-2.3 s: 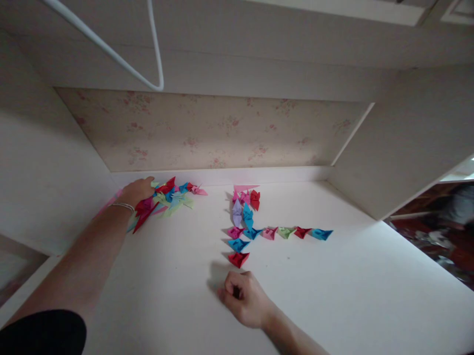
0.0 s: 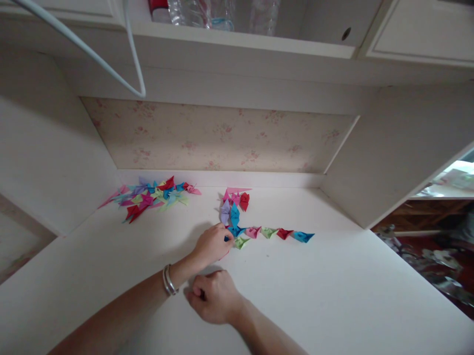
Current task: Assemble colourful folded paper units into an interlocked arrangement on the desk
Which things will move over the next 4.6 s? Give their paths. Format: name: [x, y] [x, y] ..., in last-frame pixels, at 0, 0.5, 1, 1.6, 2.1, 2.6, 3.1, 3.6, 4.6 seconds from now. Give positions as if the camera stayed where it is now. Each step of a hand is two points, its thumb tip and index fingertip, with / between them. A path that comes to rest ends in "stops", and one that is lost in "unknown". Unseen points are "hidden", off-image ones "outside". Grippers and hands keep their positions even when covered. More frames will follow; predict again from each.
pink paper crane: [193, 189] [193, 189] [193, 189] [193, 189] [192, 189] [197, 192] [231, 195] [254, 213] [246, 217]
left hand: [233, 239]/[234, 243] [225, 234]/[227, 239] [177, 251]/[161, 265] [173, 250]/[159, 263] [175, 248]/[161, 261] stops
right hand: [192, 296]/[200, 299] [194, 293]/[202, 299] [192, 293]/[199, 299] [187, 216]/[192, 217] [185, 188]/[190, 188] [192, 188]/[192, 190] [232, 189]/[230, 188] [254, 211]/[250, 206] [245, 214]/[244, 210]

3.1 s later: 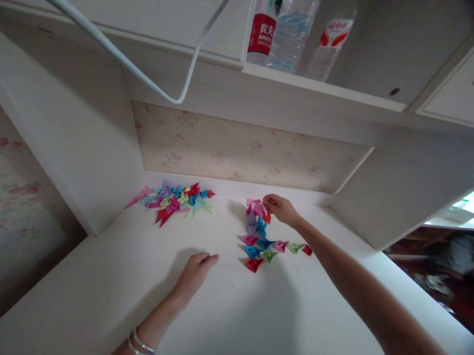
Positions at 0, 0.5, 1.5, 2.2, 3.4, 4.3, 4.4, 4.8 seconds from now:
pink paper crane: [261, 208] [282, 228] [272, 230] stops
pale blue paper crane: hidden hidden hidden [193, 210] hidden [209, 216] [214, 222] [220, 238]
left hand: [218, 256]/[205, 267] [219, 255]/[206, 268] [219, 255]/[205, 268] [218, 256]/[206, 269] [207, 204]/[208, 202] [205, 215]/[205, 211] [206, 223]/[206, 219] [211, 238]/[212, 233]
right hand: [266, 203]/[263, 202] [285, 225]/[279, 220] [274, 228]/[271, 223] [284, 230]/[282, 224] [270, 279]/[274, 298] [271, 274]/[272, 290] stops

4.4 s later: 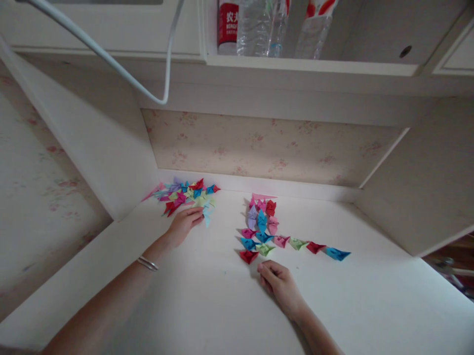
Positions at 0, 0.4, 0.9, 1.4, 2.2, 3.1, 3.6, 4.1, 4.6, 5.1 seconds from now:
pale blue paper crane: [207, 212] [210, 225] [207, 228] [213, 230] [287, 204] [288, 208] [282, 209] stops
left hand: [202, 213]/[203, 209] [203, 226]/[204, 222] [204, 229]/[205, 224] [209, 231]/[210, 231] [285, 204]/[284, 203] [288, 206]/[286, 205] [283, 201]/[286, 200] [264, 203]/[268, 205] [226, 260]/[230, 262] [218, 261]/[225, 264]
right hand: [259, 264]/[262, 281] [258, 264]/[260, 280] [256, 261]/[258, 278] [256, 264]/[256, 280] [257, 266]/[257, 284] [254, 270]/[257, 285] [254, 270]/[257, 286] [255, 271]/[261, 288] [255, 268]/[258, 284] [219, 226]/[221, 238]

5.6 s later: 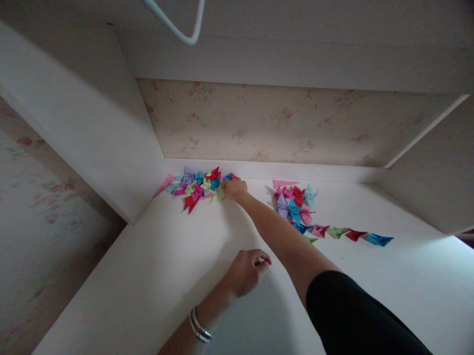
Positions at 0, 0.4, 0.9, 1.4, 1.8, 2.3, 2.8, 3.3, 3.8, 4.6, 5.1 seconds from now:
blue paper boat: [228, 177] [228, 178] [229, 180] [229, 174] [243, 175] [317, 234] [331, 249] [325, 247] stops
left hand: [267, 265]/[272, 268] [266, 264]/[272, 266] [268, 264]/[273, 265] [268, 264]/[272, 265] [266, 265]/[274, 264] [268, 261]/[272, 261] [269, 259]/[270, 257] [267, 258]/[269, 257] [267, 256]/[268, 254] [243, 187]/[243, 185] [246, 184]/[246, 183]
right hand: [223, 187]/[225, 184] [224, 186]/[224, 182] [227, 187]/[225, 186] [229, 181]/[226, 182] [248, 183]/[245, 181] [343, 240]/[334, 237] [357, 252]/[348, 252] [348, 250]/[340, 248] [361, 263]/[355, 258] [366, 253]/[356, 254] [367, 253]/[356, 254]

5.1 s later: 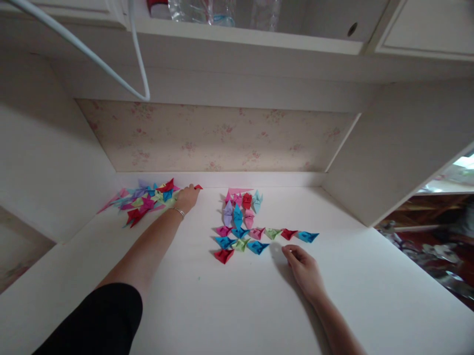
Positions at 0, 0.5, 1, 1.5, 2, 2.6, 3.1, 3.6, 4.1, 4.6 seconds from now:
small red paper boat: [199, 187] [205, 196] [235, 253] [243, 258] [241, 255] stops
left hand: [194, 193]/[198, 192] [196, 200]/[200, 200] [225, 256]/[229, 258] [235, 256]/[236, 261] [235, 256]/[235, 257] [209, 261]/[199, 273] [190, 261]/[176, 272] [188, 263]/[175, 273] [189, 261]/[178, 272] [189, 259]/[183, 273]
right hand: [285, 248]/[282, 251] [285, 249]/[283, 252] [282, 252]/[280, 253] [282, 250]/[281, 254] [281, 251]/[280, 254] [280, 253]/[280, 254] [275, 254]/[276, 256] [261, 246]/[265, 247] [172, 198]/[176, 194] [165, 183]/[169, 188]

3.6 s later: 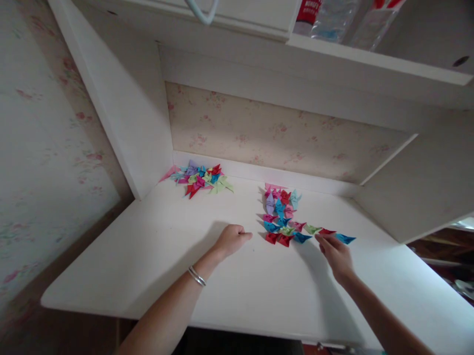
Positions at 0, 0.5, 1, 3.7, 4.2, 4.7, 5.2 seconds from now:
long red paper boat: [216, 170] [216, 170] [215, 170] [368, 245] stops
left hand: [252, 234]/[241, 240] [252, 233]/[242, 240] [250, 232]/[245, 241] [253, 232]/[243, 241] [254, 233]/[244, 241] [242, 216]/[236, 224] [210, 183]/[207, 183]
right hand: [315, 233]/[313, 236] [230, 179]/[230, 177] [216, 166]/[218, 171] [360, 249]/[357, 247] [324, 253]/[318, 252] [318, 255]/[312, 254] [320, 253]/[313, 254]

